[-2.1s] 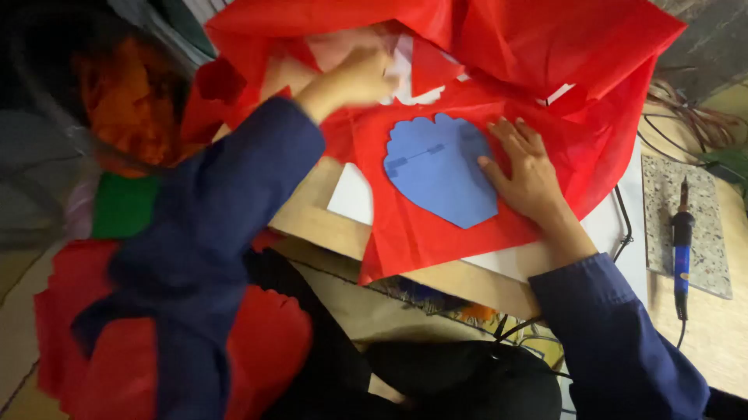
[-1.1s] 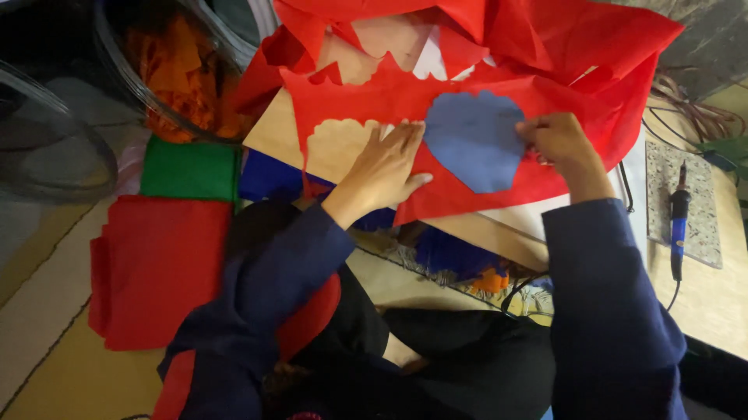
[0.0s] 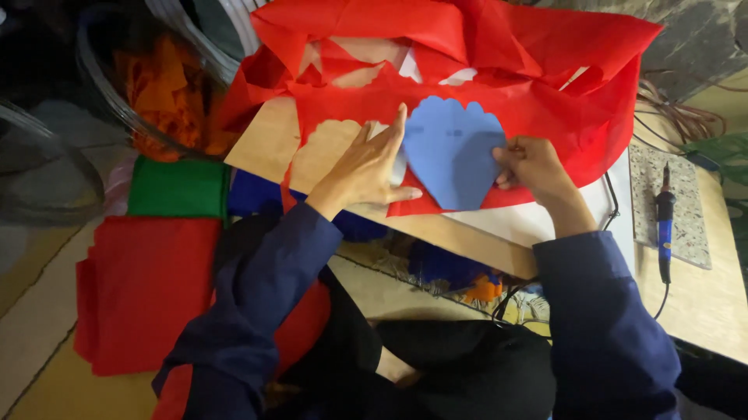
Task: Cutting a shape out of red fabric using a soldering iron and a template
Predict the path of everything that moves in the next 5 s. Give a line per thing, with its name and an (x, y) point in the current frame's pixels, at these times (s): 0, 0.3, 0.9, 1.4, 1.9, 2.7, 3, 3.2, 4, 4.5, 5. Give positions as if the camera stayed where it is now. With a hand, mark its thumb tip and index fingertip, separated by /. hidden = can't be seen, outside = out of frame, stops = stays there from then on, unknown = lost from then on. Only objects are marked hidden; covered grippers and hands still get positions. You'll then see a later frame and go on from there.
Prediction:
left hand: (418, 196)/(401, 106) (417, 194)/(415, 119) (419, 192)/(418, 120) (419, 189)/(419, 122) (416, 191)/(421, 140) (417, 194)/(421, 146) (418, 193)/(421, 146) (418, 194)/(422, 144) (417, 194)/(419, 127) (459, 181)/(460, 118) (446, 198)/(477, 124)
right hand: (497, 151)/(504, 153) (494, 149)/(499, 147) (507, 147)/(510, 146) (504, 146)/(510, 142) (505, 146)/(510, 140) (440, 173)/(436, 139) (439, 178)/(437, 140) (439, 178)/(438, 140) (439, 181)/(437, 142) (441, 182)/(440, 147) (475, 180)/(470, 146)

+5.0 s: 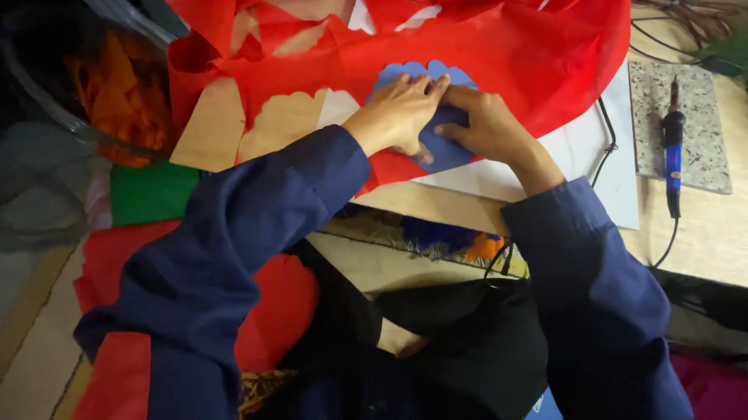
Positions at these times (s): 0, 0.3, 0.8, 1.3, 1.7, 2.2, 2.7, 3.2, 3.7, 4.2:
blue soldering iron: (673, 145) (673, 145) (673, 145) (673, 145) (676, 144) (743, 142) (578, 99) (572, 101) (563, 107) (555, 109)
left hand: (423, 161)/(442, 74) (420, 166)/(452, 118) (425, 165)/(457, 121) (429, 160)/(462, 114) (429, 161)/(463, 114) (431, 165)/(460, 125) (434, 163)/(476, 129) (429, 155)/(477, 132) (447, 164)/(476, 130) (459, 164)/(478, 130)
right hand: (447, 137)/(435, 100) (485, 148)/(472, 132) (487, 174)/(466, 148) outside/(727, 143) (683, 151)/(664, 130) (716, 146)/(744, 115) (549, 93)/(560, 89) (544, 96)/(559, 91) (537, 103)/(549, 94) (525, 99)/(535, 96)

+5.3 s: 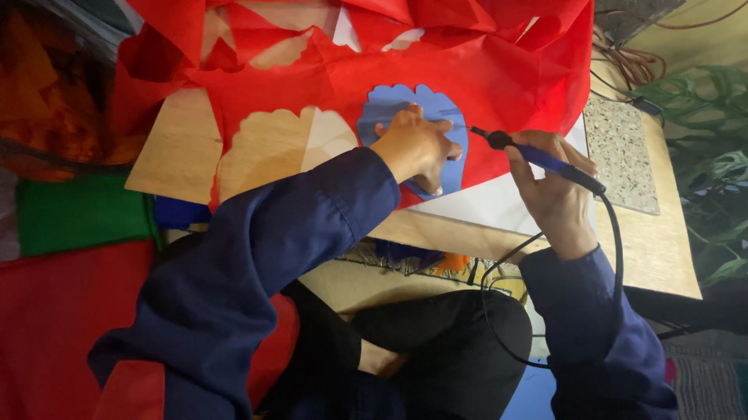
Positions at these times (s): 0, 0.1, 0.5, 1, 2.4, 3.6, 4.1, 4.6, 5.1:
blue soldering iron: (534, 155) (534, 157) (537, 169) (531, 176) (524, 206) (597, 136) (545, 143) (542, 145) (540, 148)
left hand: (436, 190)/(451, 156) (438, 191)/(452, 157) (441, 179)/(455, 161) (429, 181)/(455, 156) (434, 171)/(456, 148) (434, 181)/(459, 139) (439, 185)/(456, 143) stops
right hand: (508, 146)/(519, 144) (505, 149)/(519, 143) (510, 159)/(519, 154) (507, 163)/(514, 161) (494, 193)/(502, 190) (580, 138)/(593, 126) (521, 131)/(537, 125) (515, 133)/(527, 126) (512, 133)/(523, 128)

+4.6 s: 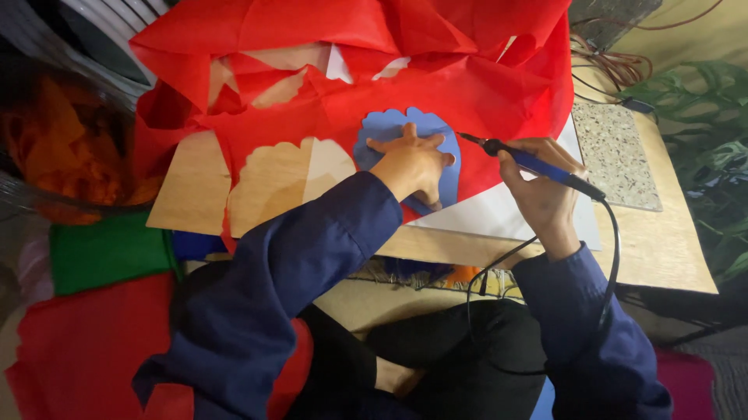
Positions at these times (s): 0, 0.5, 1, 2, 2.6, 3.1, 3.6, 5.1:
large red fabric sheet: (390, 86) (390, 86) (390, 86) (390, 86) (390, 86) (390, 86) (390, 86) (386, 107)
blue soldering iron: (528, 162) (527, 166) (524, 163) (515, 184) (514, 196) (512, 207) (513, 221) (496, 189)
left hand: (433, 206)/(449, 162) (435, 202)/(449, 162) (438, 205)/(451, 165) (429, 202)/(451, 167) (433, 204)/(449, 168) (448, 185)/(453, 154) (430, 204)/(446, 175) (428, 210)/(453, 174)
right hand: (501, 152)/(512, 145) (498, 153)/(509, 147) (495, 153)/(506, 147) (488, 173)/(498, 172) (488, 184)/(497, 181) (485, 198)/(493, 193) (491, 217)/(494, 208) (489, 201)/(490, 203)

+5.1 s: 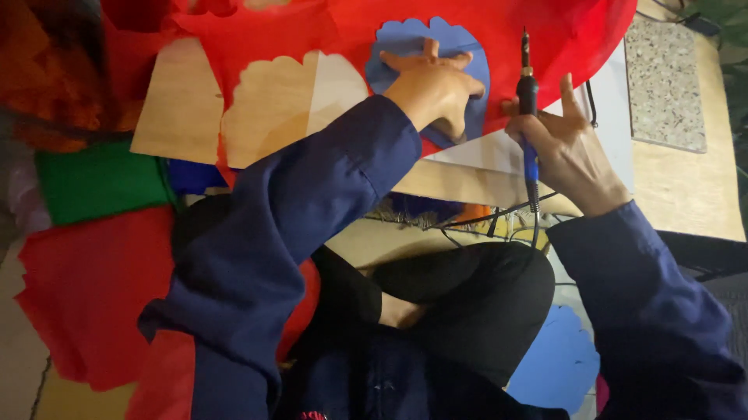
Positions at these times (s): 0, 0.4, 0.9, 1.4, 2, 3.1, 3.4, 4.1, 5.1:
blue scalloped template: (428, 78) (433, 79) (431, 82) (431, 84) (432, 88) stops
large red fabric sheet: (404, 12) (413, 12) outside outside outside stops
blue soldering iron: (528, 117) (558, 108) (521, 58) (519, 47) (595, 3) outside outside outside (600, 24)
left hand: (446, 142)/(477, 102) (455, 145)/(484, 97) (459, 147)/(469, 75) (461, 147)/(469, 81) (460, 144)/(467, 84) (461, 152)/(468, 89) stops
right hand: (518, 132)/(519, 134) (542, 119)/(545, 114) (515, 69)/(507, 59) (515, 62)/(506, 46) outside outside/(528, 2) outside outside (574, 17)/(569, 23)

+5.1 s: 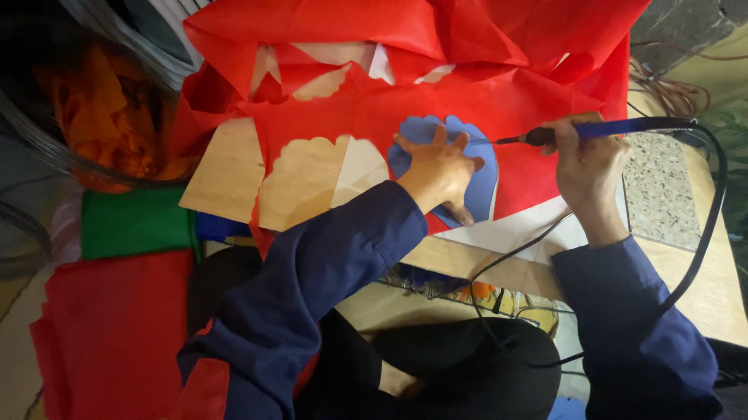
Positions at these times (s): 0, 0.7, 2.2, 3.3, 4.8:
blue soldering iron: (584, 131) (591, 132) (582, 135) (567, 121) (536, 107)
right hand: (563, 123)/(559, 126) (571, 122)/(564, 128) (558, 126)/(556, 130) (541, 114)/(542, 119) (506, 98)/(507, 109)

